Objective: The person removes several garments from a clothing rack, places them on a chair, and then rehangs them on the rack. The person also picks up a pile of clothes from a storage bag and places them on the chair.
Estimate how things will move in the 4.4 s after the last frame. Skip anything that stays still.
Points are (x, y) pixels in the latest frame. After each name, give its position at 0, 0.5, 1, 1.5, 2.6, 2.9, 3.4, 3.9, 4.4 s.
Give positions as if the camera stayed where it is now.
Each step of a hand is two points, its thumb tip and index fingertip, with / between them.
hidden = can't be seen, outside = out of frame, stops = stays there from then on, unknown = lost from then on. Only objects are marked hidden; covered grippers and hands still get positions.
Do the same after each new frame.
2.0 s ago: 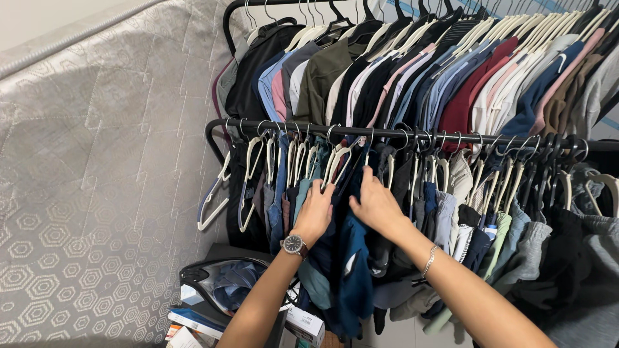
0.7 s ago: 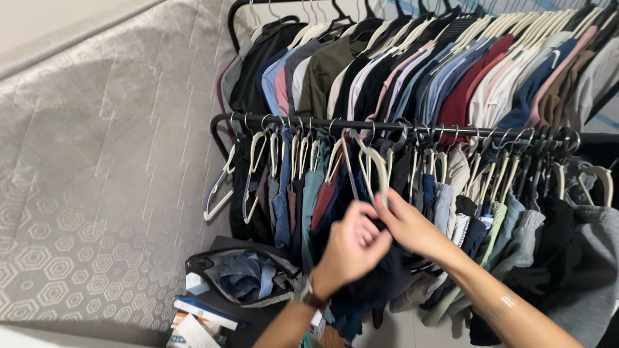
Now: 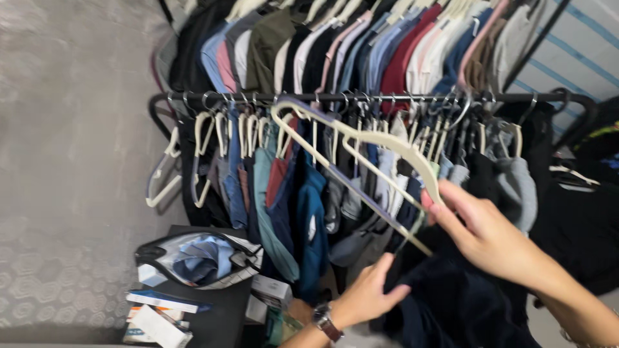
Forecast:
navy shorts on cream hanger: (445, 285) (401, 275) (397, 278) (377, 268) (350, 277) (333, 277) (331, 262) (293, 227) (293, 198)
left hand: (407, 290)/(397, 256) (308, 251)/(314, 236) (284, 240)/(291, 228) (269, 214)/(281, 210) (306, 198)/(306, 185) (292, 198)/(284, 184) (311, 179)/(310, 182) (285, 124)/(294, 124) (291, 127)/(299, 128)
right hand: (434, 209)/(425, 204) (476, 240)/(473, 240) (449, 266)/(450, 261) (455, 246)/(455, 241) (386, 251)/(385, 262) (371, 265)/(368, 276) (344, 265)/(349, 267) (288, 183)/(294, 189) (291, 149)/(294, 153)

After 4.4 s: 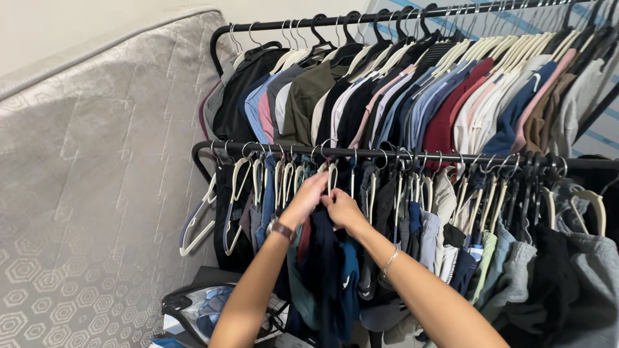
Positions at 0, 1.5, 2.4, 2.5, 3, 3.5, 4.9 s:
left hand: (326, 176)/(334, 175) (370, 262)/(349, 226) outside outside (582, 263)/(576, 246) outside outside
right hand: (325, 199)/(328, 204) (430, 266)/(424, 254) outside outside outside outside outside

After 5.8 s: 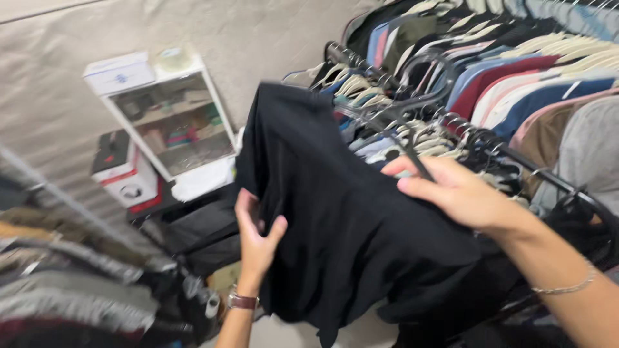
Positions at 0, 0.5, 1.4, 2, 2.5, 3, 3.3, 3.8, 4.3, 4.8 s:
black top on black hanger: (348, 217) (396, 155) (477, 28) (458, 37) (458, 48) outside outside outside (380, 3) (375, 12)
left hand: (283, 219)/(247, 192) (342, 243)/(351, 224) outside (434, 53)/(440, 36) (439, 74)/(445, 82) (459, 108)/(466, 111) (451, 113)/(455, 116) (441, 76)/(447, 88) (454, 63)/(467, 54) (445, 72)/(450, 81)
right hand: (401, 188)/(386, 180) (430, 89)/(420, 85) outside outside (469, 1)/(467, 3) (419, 23)/(411, 32) (393, 30)/(387, 37) (381, 44)/(377, 51) (377, 32)/(373, 40) (397, 29)/(391, 35)

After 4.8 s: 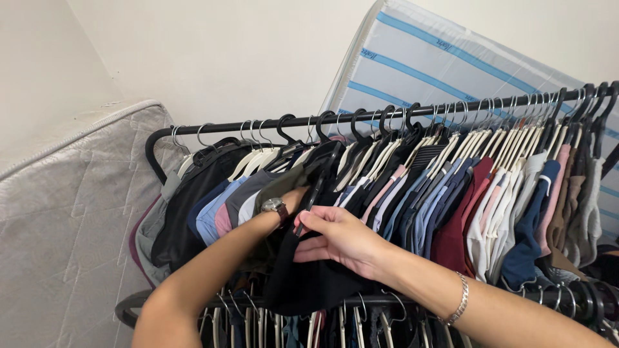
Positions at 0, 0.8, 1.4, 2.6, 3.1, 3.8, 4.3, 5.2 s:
black top on black hanger: (314, 246) (296, 218) (283, 215) (308, 218) (302, 207) (305, 189) stops
left hand: (312, 192)/(316, 195) (320, 143)/(335, 147) (280, 155)/(290, 153) (311, 179)/(313, 159) (306, 235)/(310, 216) (300, 239)/(297, 231) (304, 243)/(303, 238) outside
right hand: (304, 215)/(296, 227) (305, 155)/(298, 162) (289, 143)/(287, 154) (336, 185)/(337, 178) (328, 209)/(330, 201) (330, 210)/(334, 202) (332, 213)/(328, 200) outside

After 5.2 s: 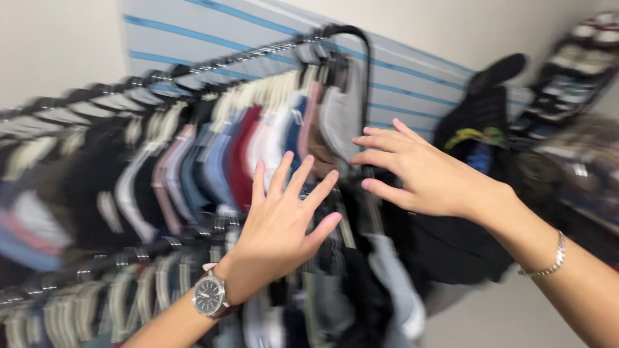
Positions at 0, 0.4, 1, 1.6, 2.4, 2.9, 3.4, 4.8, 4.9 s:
black buttoned shorts on cream hanger: hidden (522, 238) (452, 231) (450, 239) (570, 282) outside outside hidden hidden
left hand: (336, 220)/(333, 174) (508, 224)/(508, 192) (427, 206)/(418, 194) (408, 211)/(393, 201) outside outside unknown
right hand: (369, 190)/(357, 164) (560, 216)/(550, 191) (566, 193)/(562, 179) (581, 182)/(573, 173) (564, 271)/(549, 274) outside outside unknown

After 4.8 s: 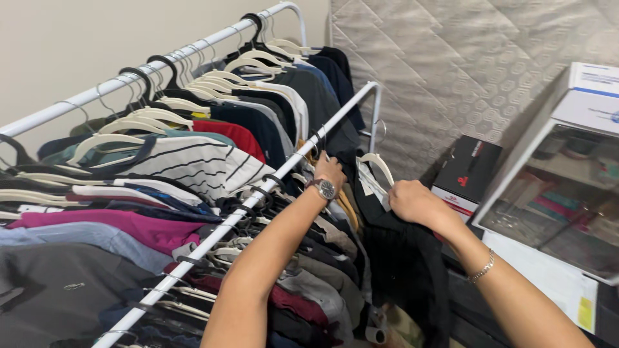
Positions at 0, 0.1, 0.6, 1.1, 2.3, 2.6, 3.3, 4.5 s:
black buttoned shorts on cream hanger: (397, 246) (390, 239) (372, 209) (383, 216) hidden hidden hidden hidden
left hand: (336, 190)/(341, 180) (333, 194)/(339, 183) (335, 197)/(337, 185) (344, 208)/(342, 174) unknown
right hand: (392, 194)/(396, 200) (385, 189)/(390, 193) (348, 171)/(352, 171) (345, 173)/(350, 163) unknown

